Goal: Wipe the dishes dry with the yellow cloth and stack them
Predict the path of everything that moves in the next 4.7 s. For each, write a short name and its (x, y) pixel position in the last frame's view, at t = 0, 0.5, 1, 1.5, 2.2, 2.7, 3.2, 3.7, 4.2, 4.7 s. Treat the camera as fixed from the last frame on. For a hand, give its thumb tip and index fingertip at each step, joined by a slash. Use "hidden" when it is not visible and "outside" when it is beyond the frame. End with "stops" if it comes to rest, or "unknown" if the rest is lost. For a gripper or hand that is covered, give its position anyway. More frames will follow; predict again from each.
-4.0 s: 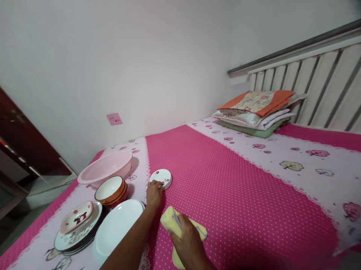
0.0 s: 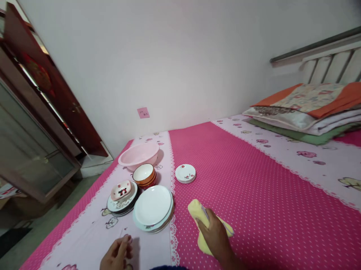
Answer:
yellow cloth: (202, 220) (204, 221) (204, 221) (203, 221) (203, 220) (205, 218) (210, 213) (204, 165) (195, 186) (184, 189)
plain white plate: (153, 205) (153, 205) (151, 209) (150, 210) (147, 210) (176, 174) (177, 179) (188, 188) (186, 187) (192, 186)
left hand: (130, 232)/(130, 241) (141, 208)/(134, 213) (139, 208)/(135, 210) (135, 209)/(132, 211) (129, 212)/(128, 213) (174, 182)/(170, 176) (173, 186)/(169, 182) (177, 187)/(184, 182) (173, 187)/(183, 178) (177, 190)/(180, 182)
right hand: (200, 217)/(200, 215) (201, 219)/(202, 216) (201, 220)/(203, 218) (201, 220)/(202, 217) (200, 219)/(202, 218) (204, 218)/(202, 212) (216, 210)/(215, 208) (208, 166)/(209, 159) (206, 194)/(194, 185) (187, 193)/(178, 190)

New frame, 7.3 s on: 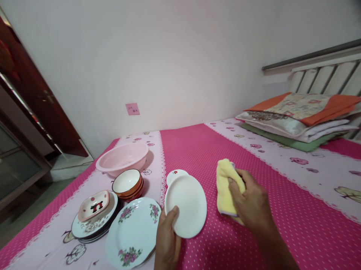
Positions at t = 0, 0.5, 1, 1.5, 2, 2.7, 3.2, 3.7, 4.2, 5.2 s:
yellow cloth: (227, 189) (181, 205) (230, 205) (212, 196) (208, 215) (214, 213) (189, 206) (204, 204) (186, 207) (201, 195)
plain white plate: (186, 206) (193, 205) (180, 206) (199, 224) (198, 234) (189, 223) (168, 198) (178, 211) (165, 196) (180, 191)
left hand: (178, 206)/(170, 197) (168, 204)/(177, 197) (170, 202)/(166, 194) (200, 214)/(197, 202) (196, 217)/(198, 210) (175, 206)/(175, 202) (156, 203)/(153, 199) (163, 198)/(159, 195) (152, 202)/(145, 196) (161, 196)/(164, 206)
right hand: (230, 179)/(229, 171) (189, 227)/(173, 214) (227, 189)/(223, 183) (206, 212)/(201, 180) (210, 218)/(196, 194) (203, 205)/(197, 190) (189, 192)/(184, 188) (199, 193)/(194, 185) (188, 195)/(180, 190) (201, 185)/(193, 184)

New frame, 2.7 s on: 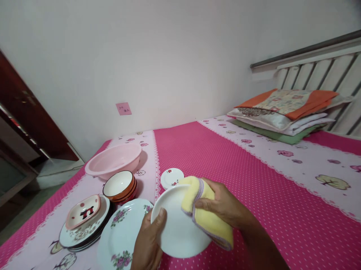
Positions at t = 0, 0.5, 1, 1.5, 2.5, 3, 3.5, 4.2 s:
yellow cloth: (205, 210) (182, 205) (196, 202) (179, 206) (194, 193) (211, 183) (273, 175) (287, 174)
plain white plate: (182, 222) (160, 198) (170, 211) (156, 197) (172, 191) (190, 196) (197, 194) (206, 173)
left hand: (168, 206)/(168, 201) (148, 204)/(146, 200) (155, 199)/(152, 196) (144, 203)/(137, 198) (153, 197)/(157, 207) (178, 204)/(178, 204) (188, 203)/(185, 208) (199, 176)/(197, 175)
right hand: (194, 203)/(189, 188) (182, 190)/(177, 187) (190, 191)/(186, 183) (180, 193)/(173, 189) (193, 183)/(186, 182) (211, 172)/(206, 173) (302, 173)/(282, 156) (323, 166)/(292, 150)

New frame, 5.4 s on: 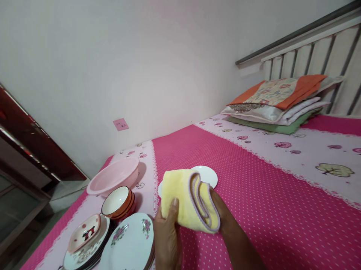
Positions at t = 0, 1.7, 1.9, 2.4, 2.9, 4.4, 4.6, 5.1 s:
yellow cloth: (189, 200) (231, 176) (231, 176) (227, 177) (216, 183) (200, 192) (197, 191) (168, 209)
pale blue plate with purple roses: (128, 245) hidden (129, 252) hidden hidden (182, 210) (190, 214) (188, 216)
right hand: (194, 186)/(190, 188) (244, 165)/(238, 161) (243, 164)/(238, 159) (239, 166)/(234, 162) (220, 167)/(219, 169) (201, 186)/(200, 179) (195, 188)/(193, 179) (172, 229)/(157, 226)

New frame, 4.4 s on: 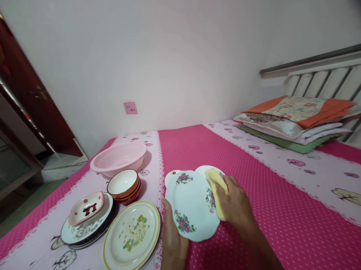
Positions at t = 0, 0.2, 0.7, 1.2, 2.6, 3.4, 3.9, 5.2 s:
yellow cloth: (217, 191) (215, 188) (187, 201) (200, 208) (238, 194) (236, 208) (201, 210) (187, 224)
pale blue plate with purple roses: (193, 205) (202, 210) (200, 212) (179, 208) (187, 212) (207, 237) (167, 196) (161, 197)
left hand: (167, 199)/(178, 187) (179, 200)/(193, 189) (166, 201)/(181, 194) (161, 201)/(169, 191) (177, 208)/(171, 200) (187, 219)/(180, 211) (155, 201)/(143, 200) (140, 203)/(132, 196)
right hand: (220, 184)/(217, 177) (214, 185)/(211, 175) (191, 221)/(175, 215) (204, 227)/(197, 235) (239, 181)/(237, 175) (224, 210)/(212, 195) (196, 189)/(191, 180) (184, 199)/(184, 187)

